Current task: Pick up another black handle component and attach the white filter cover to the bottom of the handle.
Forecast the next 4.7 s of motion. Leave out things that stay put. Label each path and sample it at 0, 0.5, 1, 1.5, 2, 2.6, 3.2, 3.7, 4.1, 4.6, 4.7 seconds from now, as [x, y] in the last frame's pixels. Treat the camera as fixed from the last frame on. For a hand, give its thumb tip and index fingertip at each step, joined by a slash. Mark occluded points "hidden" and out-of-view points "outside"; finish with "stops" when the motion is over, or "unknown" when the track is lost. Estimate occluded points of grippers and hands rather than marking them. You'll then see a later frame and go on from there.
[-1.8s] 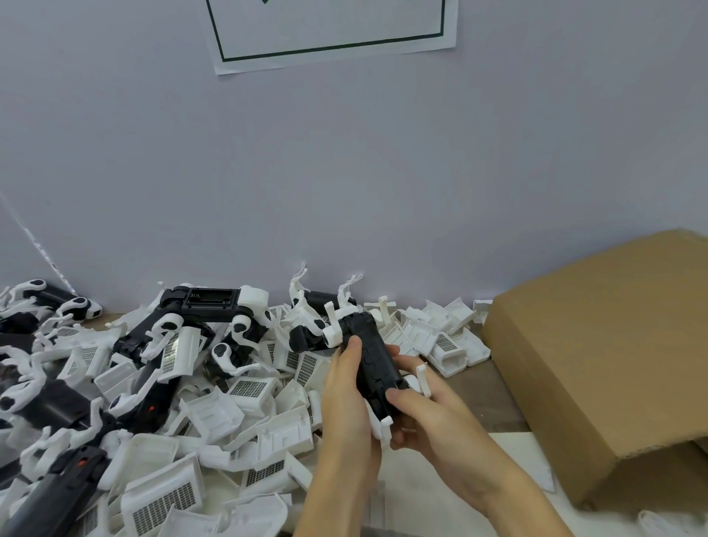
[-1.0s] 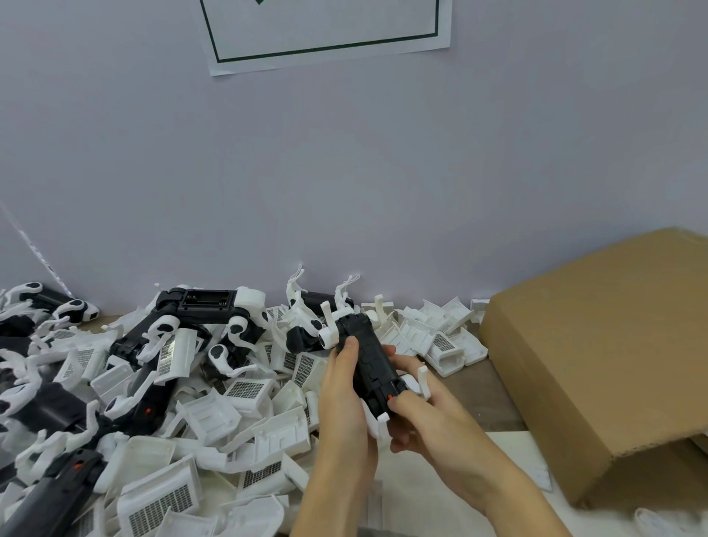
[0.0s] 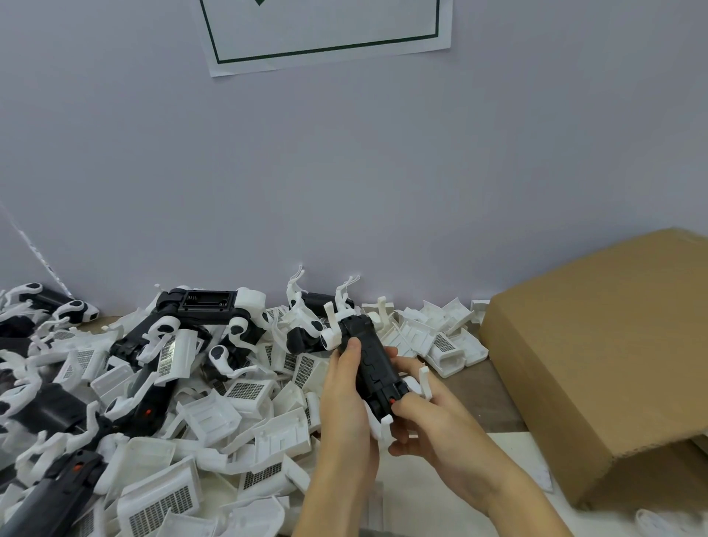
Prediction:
black handle body with white legs: [371, 365] [363, 359] [331, 354] [343, 360] [357, 361] [387, 364] [388, 365] [396, 363] [390, 356] [391, 357] [384, 355]
white filter cover with grille: hidden hidden hidden hidden [444, 362] [443, 365] [422, 356] [422, 344] [403, 361] [394, 365] [387, 363]
left hand: [358, 338]/[381, 345] [343, 336]/[390, 333] [321, 330]/[342, 312] [353, 332]/[351, 328] [356, 340]/[367, 351] [402, 345]/[392, 347] [399, 368]/[392, 362] [387, 361]/[393, 352] [374, 357]/[398, 350] [392, 348]/[403, 348] [382, 343]/[394, 345]
right hand: [390, 409]/[368, 367] [384, 379]/[364, 358] [373, 411]/[386, 412] [415, 388]/[418, 396] [467, 343]/[468, 342] [472, 349]/[459, 341] [443, 331]/[412, 347] [415, 351]/[418, 354] [390, 368]/[404, 374] [380, 376]/[399, 374] [380, 377]/[391, 370]

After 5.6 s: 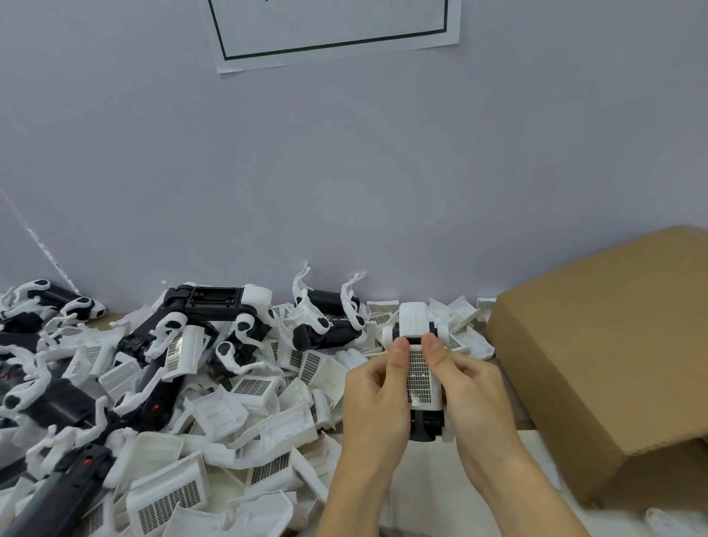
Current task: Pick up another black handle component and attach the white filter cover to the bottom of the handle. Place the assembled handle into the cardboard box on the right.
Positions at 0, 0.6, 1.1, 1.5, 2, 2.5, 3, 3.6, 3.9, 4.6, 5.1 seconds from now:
black handle body with white legs: [419, 371] [413, 362] [416, 352] [402, 345] [422, 335] [433, 347] [432, 342] [419, 369] [436, 352] hidden hidden
white filter cover with grille: [419, 378] [413, 367] [416, 351] [403, 343] [423, 325] [445, 334] [443, 333] [425, 359] [457, 349] hidden hidden
black handle body with white legs: [325, 333] [325, 333] [325, 333] [325, 333] [325, 333] [325, 333] [325, 333] [325, 333] [325, 333] [325, 333] [305, 328]
left hand: [405, 336]/[438, 369] [400, 348]/[425, 353] [418, 366]/[425, 344] [415, 353]/[420, 341] [382, 337]/[416, 362] [414, 337]/[411, 311] [386, 334]/[401, 327] [378, 328]/[386, 337] [345, 332]/[363, 331] [361, 355]/[385, 347] [311, 369]/[322, 358]
right hand: [422, 336]/[397, 358] [420, 347]/[398, 352] [428, 344]/[404, 341] [421, 344]/[423, 337] [440, 339]/[447, 322] [477, 336]/[435, 332] [484, 342]/[464, 329] [437, 398]/[423, 369] [435, 367]/[427, 367] [631, 221]/[615, 224] [295, 333]/[315, 336]

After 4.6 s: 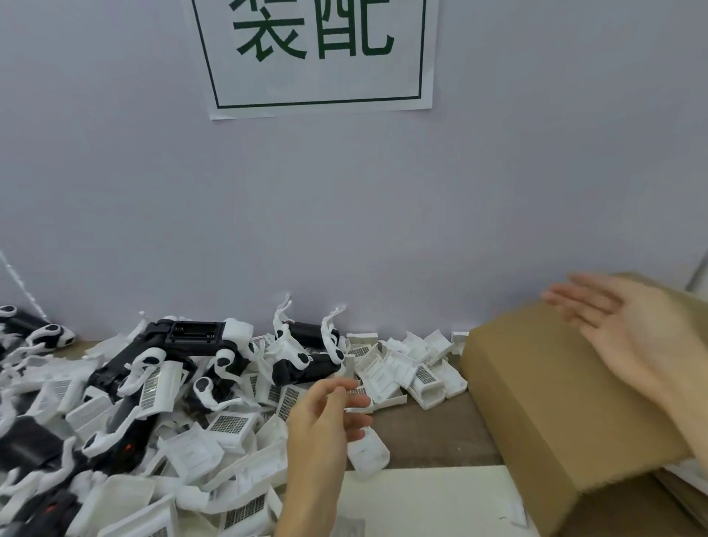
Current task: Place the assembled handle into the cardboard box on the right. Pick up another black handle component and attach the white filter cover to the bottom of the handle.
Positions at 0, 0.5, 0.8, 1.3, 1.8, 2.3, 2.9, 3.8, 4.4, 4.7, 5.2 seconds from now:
black handle body with white legs: [305, 369] [289, 367] [319, 353] [352, 373] [346, 386] [363, 383] [400, 396] [376, 385] [326, 390] [346, 387] [344, 395]
left hand: [338, 392]/[361, 385] [288, 407]/[299, 396] [320, 394]/[341, 395] [348, 369]/[365, 375] [351, 373]/[357, 378] [373, 378]/[376, 368] [399, 421]/[410, 406] [372, 384]/[380, 376] [333, 374]/[344, 380] [345, 385]/[386, 377] [338, 370]/[383, 396]
right hand: [580, 272]/[567, 273] [274, 368]/[293, 372] [344, 308]/[341, 342] [404, 389]/[378, 383] [334, 440]/[369, 369] [355, 440]/[370, 401] [383, 409]/[413, 354] [422, 373]/[430, 350] [386, 402]/[377, 399] [369, 400]/[358, 409] [358, 419]/[347, 393]

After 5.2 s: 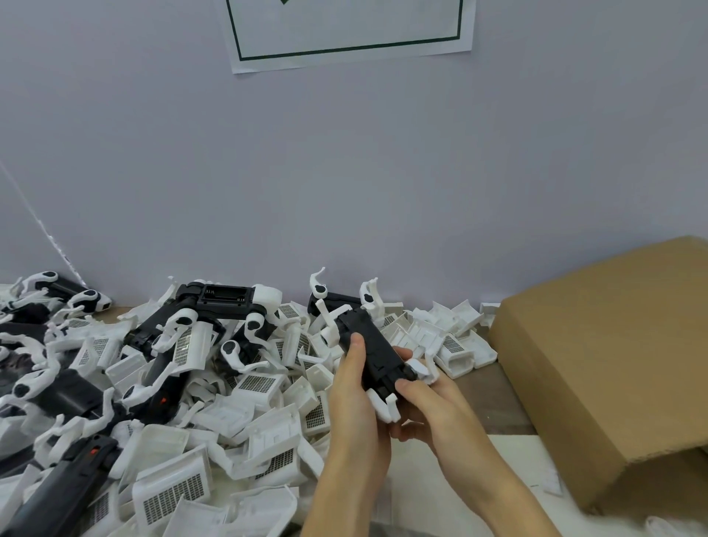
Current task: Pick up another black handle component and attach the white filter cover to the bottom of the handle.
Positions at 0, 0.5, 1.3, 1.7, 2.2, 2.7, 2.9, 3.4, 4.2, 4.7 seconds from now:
black handle body with white legs: [374, 354] [377, 355] [380, 355] [380, 356] [381, 356] [314, 348] [322, 348] [364, 347] [423, 361] [423, 367]
white filter cover with grille: [401, 417] [401, 417] [401, 417] [401, 417] [401, 417] [401, 417] [400, 422] [454, 361] [434, 355] [428, 369]
left hand: [367, 331]/[413, 359] [369, 336]/[386, 342] [371, 339]/[386, 336] [372, 339]/[385, 333] [375, 337]/[387, 336] [328, 315]/[333, 322] [320, 320]/[326, 329] [396, 336]/[384, 340] [409, 329]/[434, 330] [411, 335]/[442, 343]
right hand: [388, 380]/[376, 355] [399, 391]/[380, 353] [398, 391]/[380, 356] [394, 391]/[376, 359] [402, 395]/[391, 390] [415, 394]/[408, 368] [383, 436]/[397, 386] [450, 363]/[465, 317] [408, 347]/[432, 329] [433, 343]/[414, 361]

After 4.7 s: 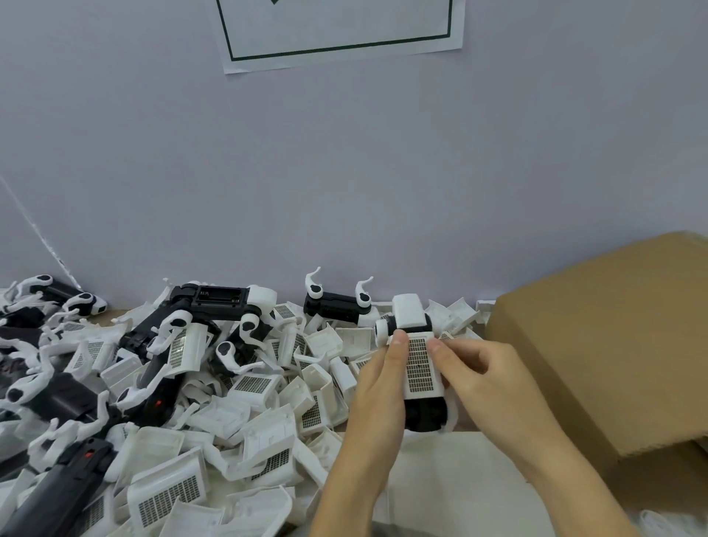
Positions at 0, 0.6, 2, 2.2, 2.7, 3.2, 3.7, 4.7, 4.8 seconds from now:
black handle body with white legs: [417, 365] [415, 363] [401, 359] [404, 356] [414, 373] [419, 371] [416, 364] [408, 360] [371, 368]
white filter cover with grille: [419, 367] [416, 364] [409, 357] [416, 360] [425, 369] [433, 369] [427, 361] [424, 363] [439, 355]
left hand: [405, 334]/[436, 341] [402, 333]/[433, 334] [385, 331]/[416, 338] [380, 335]/[422, 346] [404, 358]/[406, 352] [410, 353]/[419, 347] [402, 345]/[419, 337] [392, 348]/[412, 344] [352, 347]/[370, 341]
right hand: [427, 341]/[408, 359] [419, 365]/[394, 356] [398, 352]/[400, 364] [385, 350]/[403, 368] [401, 376]/[399, 376] [417, 381]/[410, 355] [411, 364]/[411, 347] [403, 350]/[404, 373] [410, 336]/[423, 368]

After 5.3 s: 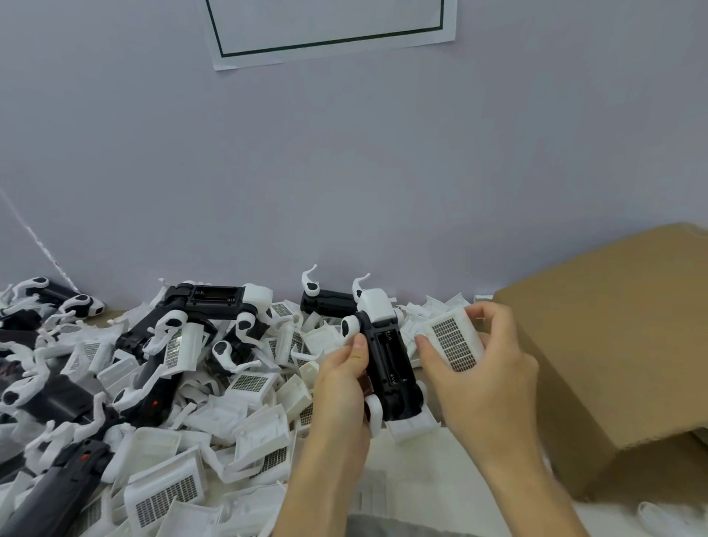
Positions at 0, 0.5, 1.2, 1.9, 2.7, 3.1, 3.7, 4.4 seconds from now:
black handle body with white legs: [388, 358] [394, 361] [398, 369] [396, 375] [398, 372] [406, 371] [397, 370] [398, 367]
white filter cover with grille: [452, 342] [454, 335] outside hidden hidden hidden hidden hidden
white filter cover with grille: hidden hidden hidden outside outside [521, 370] [453, 377] [488, 362]
white filter cover with grille: hidden hidden hidden outside outside [513, 440] [449, 413] [449, 413]
left hand: [363, 336]/[389, 336] [367, 337]/[401, 346] [375, 346]/[401, 352] [372, 347]/[393, 349] [378, 349]/[397, 352] [381, 349]/[404, 355] [371, 347]/[386, 343] [374, 346]/[393, 344]
right hand: [416, 339]/[458, 318] [422, 329]/[453, 324] outside outside outside [538, 388]/[500, 387] [465, 375]/[434, 372] [495, 343]/[465, 346]

